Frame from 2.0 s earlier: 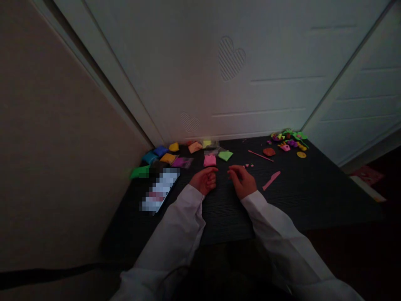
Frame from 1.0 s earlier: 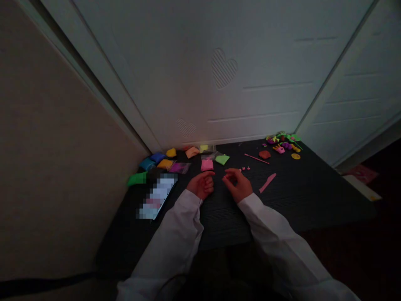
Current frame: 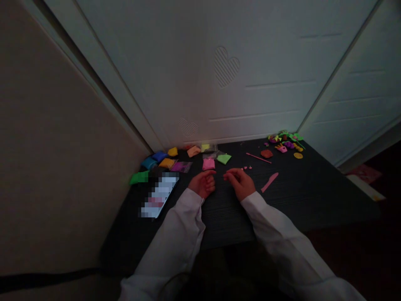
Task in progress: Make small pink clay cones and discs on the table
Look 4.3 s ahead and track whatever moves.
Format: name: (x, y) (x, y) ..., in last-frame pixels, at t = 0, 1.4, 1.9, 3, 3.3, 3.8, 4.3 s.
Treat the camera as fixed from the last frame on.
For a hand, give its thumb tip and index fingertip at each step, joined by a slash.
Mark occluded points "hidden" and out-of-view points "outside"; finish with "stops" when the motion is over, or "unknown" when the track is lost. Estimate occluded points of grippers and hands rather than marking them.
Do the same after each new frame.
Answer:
small pink clay piece: (225, 176) hidden hidden hidden hidden (224, 192) (219, 177)
left hand: (210, 173)/(215, 173) (210, 172)/(215, 172) (209, 173)/(215, 173) (210, 173)/(215, 173) (211, 173)/(215, 173) (215, 174)/(218, 175) (218, 177)/(219, 179)
right hand: (229, 175)/(227, 173) (225, 199)/(223, 197) (227, 206)/(221, 198) (227, 209)/(224, 193) (228, 196)/(226, 188) (226, 193)/(226, 193) (223, 180)/(221, 179)

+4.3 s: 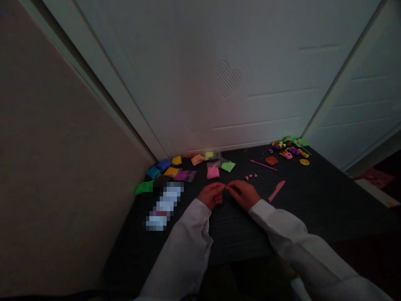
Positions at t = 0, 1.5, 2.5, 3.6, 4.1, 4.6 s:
small pink clay piece: (225, 186) (227, 189) (238, 182) (224, 185) stops
right hand: (229, 189)/(227, 188) (232, 193)/(227, 189) (241, 181)/(241, 181) (228, 190)/(221, 185) (225, 189)/(219, 185) (227, 187)/(223, 185)

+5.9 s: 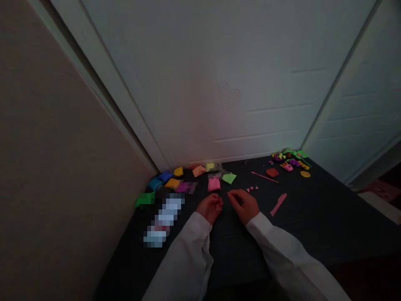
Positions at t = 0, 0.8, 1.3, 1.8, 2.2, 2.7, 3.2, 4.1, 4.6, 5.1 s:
small pink clay piece: (229, 193) (232, 191) (231, 193) (232, 191) (232, 187) (249, 184) (246, 185) (242, 184) (237, 187) (239, 186)
small pink clay piece: (218, 206) (219, 199) (224, 197) (223, 198) (224, 197) (223, 195) (217, 191) stops
left hand: (219, 200)/(218, 197) (221, 202)/(223, 191) (222, 199)/(222, 190) (222, 197)/(221, 193) (223, 199)/(223, 192) (222, 196)/(222, 192) (217, 191)/(221, 192) stops
right hand: (232, 197)/(228, 195) (234, 195)/(231, 193) (233, 195)/(231, 193) (234, 194)/(231, 193) (236, 191)/(233, 187) (251, 179)/(248, 187) (248, 181)/(245, 185) (244, 185)/(243, 184) (238, 188)/(237, 189) (239, 186)/(238, 191)

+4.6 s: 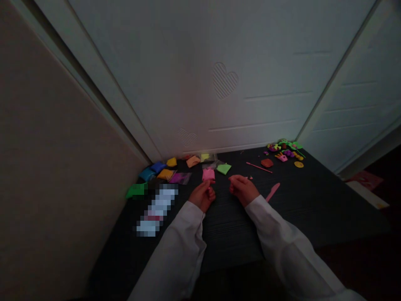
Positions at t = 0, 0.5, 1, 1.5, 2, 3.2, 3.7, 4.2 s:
left hand: (210, 182)/(214, 182) (210, 182)/(212, 186) (212, 183)/(213, 184) (212, 183)/(214, 184) (212, 183)/(214, 184) (211, 182)/(213, 186) (215, 186)/(215, 183) (216, 188)/(215, 183)

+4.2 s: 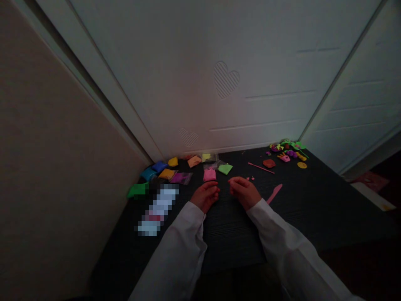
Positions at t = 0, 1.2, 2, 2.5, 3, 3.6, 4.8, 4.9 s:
small pink clay piece: (230, 181) (228, 204) (227, 208) (227, 204) (228, 207) stops
right hand: (231, 183)/(229, 183) (235, 210)/(228, 203) (236, 216)/(227, 208) (235, 215)/(227, 206) (236, 213)/(229, 206) (236, 215)/(228, 208) stops

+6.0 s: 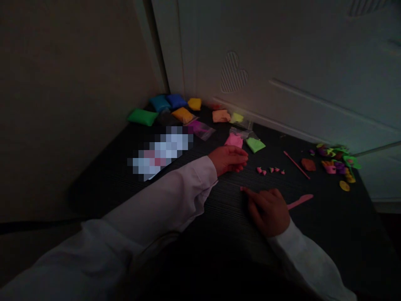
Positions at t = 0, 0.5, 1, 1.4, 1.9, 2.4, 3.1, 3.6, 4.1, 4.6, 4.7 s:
small pink clay piece: (242, 189) (242, 189) (242, 189) (242, 188) (242, 188) (241, 189) (242, 188) (245, 188) (247, 189) (250, 187) (250, 187)
left hand: (248, 159)/(247, 156) (247, 160)/(248, 157) (247, 160)/(247, 157) (248, 160)/(248, 157) (248, 160)/(248, 157) (248, 160)/(248, 157) (248, 160)/(248, 157) (249, 161)/(246, 160) (248, 161)/(248, 158) (251, 172)/(251, 164) (252, 174)/(253, 165)
right hand: (250, 202)/(243, 189) (250, 202)/(244, 190) (249, 201)/(243, 188) (249, 201)/(243, 187) (247, 200)/(242, 186) (248, 201)/(243, 187) (248, 202)/(243, 189) (251, 200)/(247, 191) (252, 194)/(250, 191) (261, 188)/(259, 182) (259, 185)/(258, 178)

